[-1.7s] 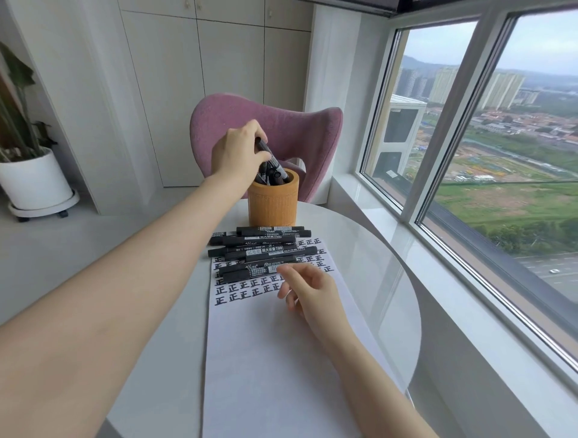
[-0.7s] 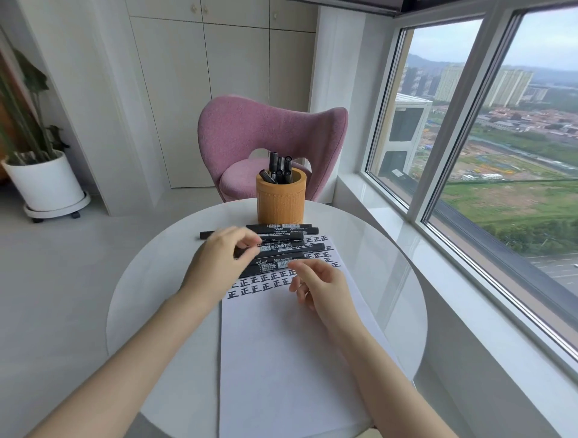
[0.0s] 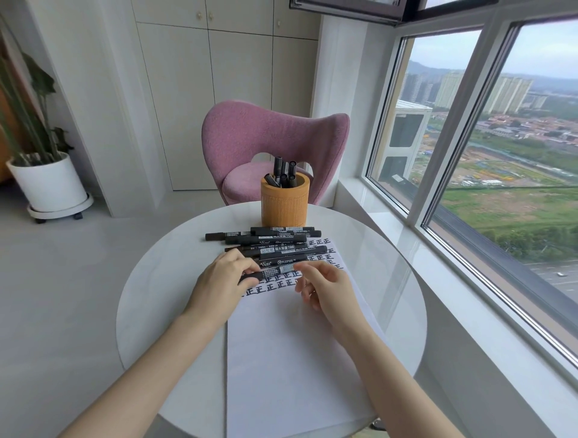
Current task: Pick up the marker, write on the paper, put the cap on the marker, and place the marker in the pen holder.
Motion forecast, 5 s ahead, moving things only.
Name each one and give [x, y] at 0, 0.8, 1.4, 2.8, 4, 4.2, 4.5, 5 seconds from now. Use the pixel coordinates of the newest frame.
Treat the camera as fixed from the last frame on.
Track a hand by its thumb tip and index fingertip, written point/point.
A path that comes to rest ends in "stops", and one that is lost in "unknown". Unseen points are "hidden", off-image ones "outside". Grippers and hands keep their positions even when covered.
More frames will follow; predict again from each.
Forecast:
black marker: [275, 270] [301, 267] [301, 269] [339, 258] stops
left hand: [257, 278]/[260, 269] [292, 277]/[288, 293] [290, 279]/[286, 298] [287, 312]/[282, 303] stops
right hand: [299, 267]/[292, 271] [291, 260]/[304, 288] [290, 260]/[300, 295] [323, 254]/[337, 268] stops

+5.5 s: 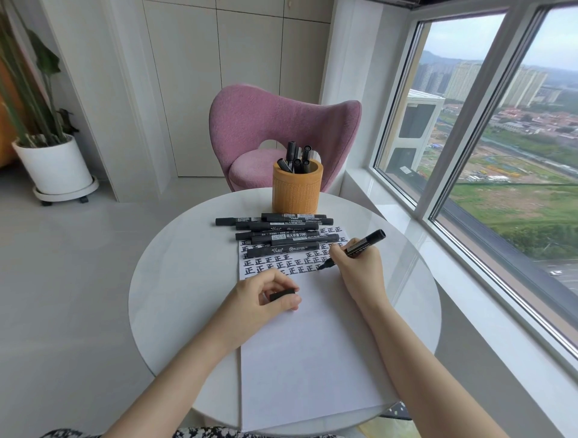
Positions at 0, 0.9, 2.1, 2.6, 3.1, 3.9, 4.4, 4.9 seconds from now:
black marker: [352, 249] [357, 249] [328, 259] [328, 258] [308, 260] [264, 149] [284, 151] [299, 162]
black marker cap: [282, 294] [281, 292] [271, 278] [273, 278] [272, 274] hidden hidden hidden
left hand: [299, 298]/[296, 292] [299, 297]/[296, 290] [288, 282]/[276, 274] [290, 284]/[277, 275] [280, 276]/[275, 276] [247, 147]/[246, 139] [274, 131]/[277, 133] [298, 153]/[298, 155]
right hand: [335, 249]/[347, 257] [340, 248]/[351, 256] [305, 257]/[330, 267] [302, 252]/[330, 267] [285, 259]/[301, 273] [317, 239]/[313, 251] [316, 248]/[312, 259] [312, 254]/[308, 261]

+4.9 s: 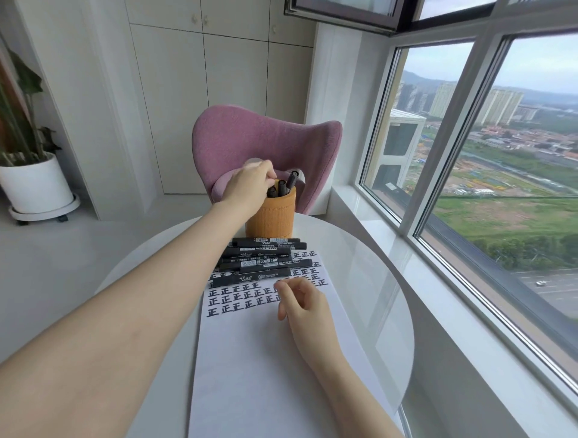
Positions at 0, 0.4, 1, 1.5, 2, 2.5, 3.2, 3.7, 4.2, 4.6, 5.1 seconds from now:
black marker: [251, 277] [251, 277] [252, 277] [271, 283] [292, 289] [289, 290] [292, 288] [338, 271] [334, 276] stops
black marker cap: hidden hidden hidden hidden hidden hidden hidden [248, 317] [252, 329] stops
left hand: [269, 177]/[270, 178] [252, 187]/[259, 187] [234, 287]/[233, 272] [247, 295]/[253, 289] [278, 300]/[280, 315] [277, 301]/[272, 323] [277, 298]/[280, 315] [262, 317]/[262, 306] [273, 332]/[267, 322] [272, 333]/[268, 326] [270, 332]/[268, 327]
right hand: [279, 283]/[275, 291] [280, 283]/[276, 295] [282, 285]/[276, 293] [275, 274]/[278, 294] [279, 279]/[288, 311] [276, 278]/[284, 311] [272, 277]/[290, 309] [322, 260]/[339, 275] [312, 264]/[323, 284] [314, 269]/[322, 286] [315, 271]/[321, 283]

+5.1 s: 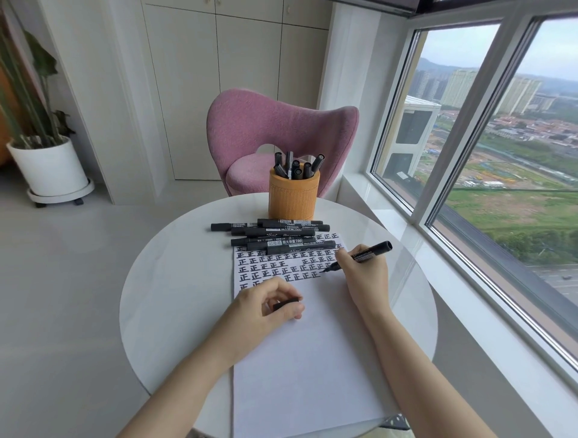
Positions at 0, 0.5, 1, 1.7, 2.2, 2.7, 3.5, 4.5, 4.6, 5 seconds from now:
black marker: [358, 257] [358, 258] [360, 258] [356, 259] [357, 259] [362, 259] [340, 263] [300, 263] [291, 261] [252, 182]
black marker cap: [286, 303] [286, 304] [286, 304] [286, 304] [286, 304] [285, 303] [275, 285] [263, 275] hidden hidden
left hand: [302, 306]/[300, 301] [302, 305]/[300, 301] [303, 307]/[301, 302] [302, 307]/[300, 301] [302, 306]/[299, 301] [301, 305]/[300, 300] [290, 292]/[279, 281] [276, 275]/[273, 273] [265, 267]/[266, 262] [234, 181]/[233, 172]
right hand: [340, 251]/[347, 262] [340, 253]/[351, 263] [342, 254]/[354, 265] [339, 256]/[348, 264] [339, 257]/[350, 265] [346, 256]/[358, 264] [319, 255]/[345, 267] [278, 251]/[299, 275] [287, 249]/[297, 265] [313, 251]/[309, 263]

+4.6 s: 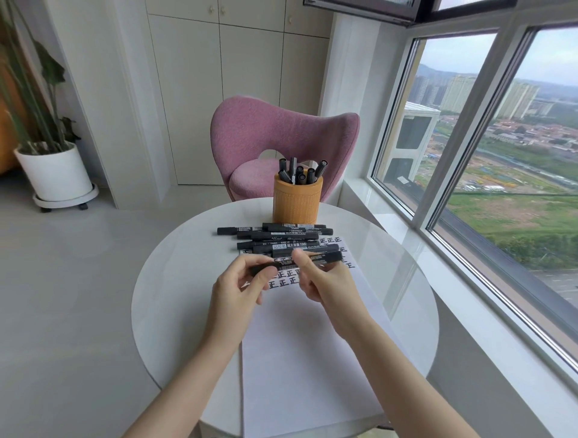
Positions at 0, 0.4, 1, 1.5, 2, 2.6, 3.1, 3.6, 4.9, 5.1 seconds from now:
black marker: [296, 263] [258, 187] [273, 153] [294, 173] hidden hidden hidden hidden hidden hidden
black marker: [305, 250] [305, 250] [305, 250] [305, 250] [305, 250] [304, 251] [325, 265] [333, 262] [372, 254] [369, 253]
left hand: [272, 269]/[272, 264] [241, 186]/[241, 177] [265, 147]/[263, 133] [288, 164]/[295, 156] [282, 176]/[290, 164] [288, 257]/[289, 244] [299, 272]/[305, 266] [317, 273]/[317, 280] [316, 293]/[307, 285] [316, 297]/[310, 288]
right hand: [292, 251]/[302, 266] [318, 254]/[313, 265] [316, 266]/[311, 275] [316, 266]/[310, 276] [316, 267]/[310, 276] [319, 268]/[309, 273] [320, 252]/[318, 264] [319, 255]/[320, 272] [348, 238]/[348, 258] [341, 243]/[358, 269]

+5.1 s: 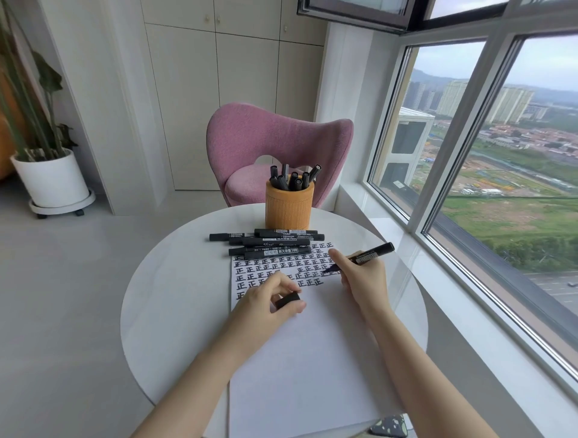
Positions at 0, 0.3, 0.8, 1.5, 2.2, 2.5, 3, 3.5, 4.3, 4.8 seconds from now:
black marker: [359, 258] [360, 261] [354, 261] [356, 262] [358, 262] [355, 262] [358, 263] [360, 262] [356, 260] [330, 270]
black marker cap: [287, 300] [287, 302] [286, 301] [286, 301] [286, 301] [286, 301] [286, 301] [285, 300] [281, 288] [281, 287]
left hand: [305, 302]/[299, 294] [304, 304]/[299, 296] [304, 302]/[298, 296] [303, 301]/[298, 296] [303, 301]/[298, 297] [303, 302]/[297, 297] [303, 301]/[298, 296] [303, 301]/[298, 297] [297, 294]/[286, 282] [297, 294]/[285, 282]
right hand: [331, 249]/[348, 274] [339, 256]/[338, 277] [334, 258]/[340, 269] [338, 263]/[347, 271] [339, 261]/[347, 270] [336, 261]/[344, 272] [338, 264]/[346, 271] [341, 265]/[351, 271] [337, 240]/[338, 259] [310, 261]/[331, 276]

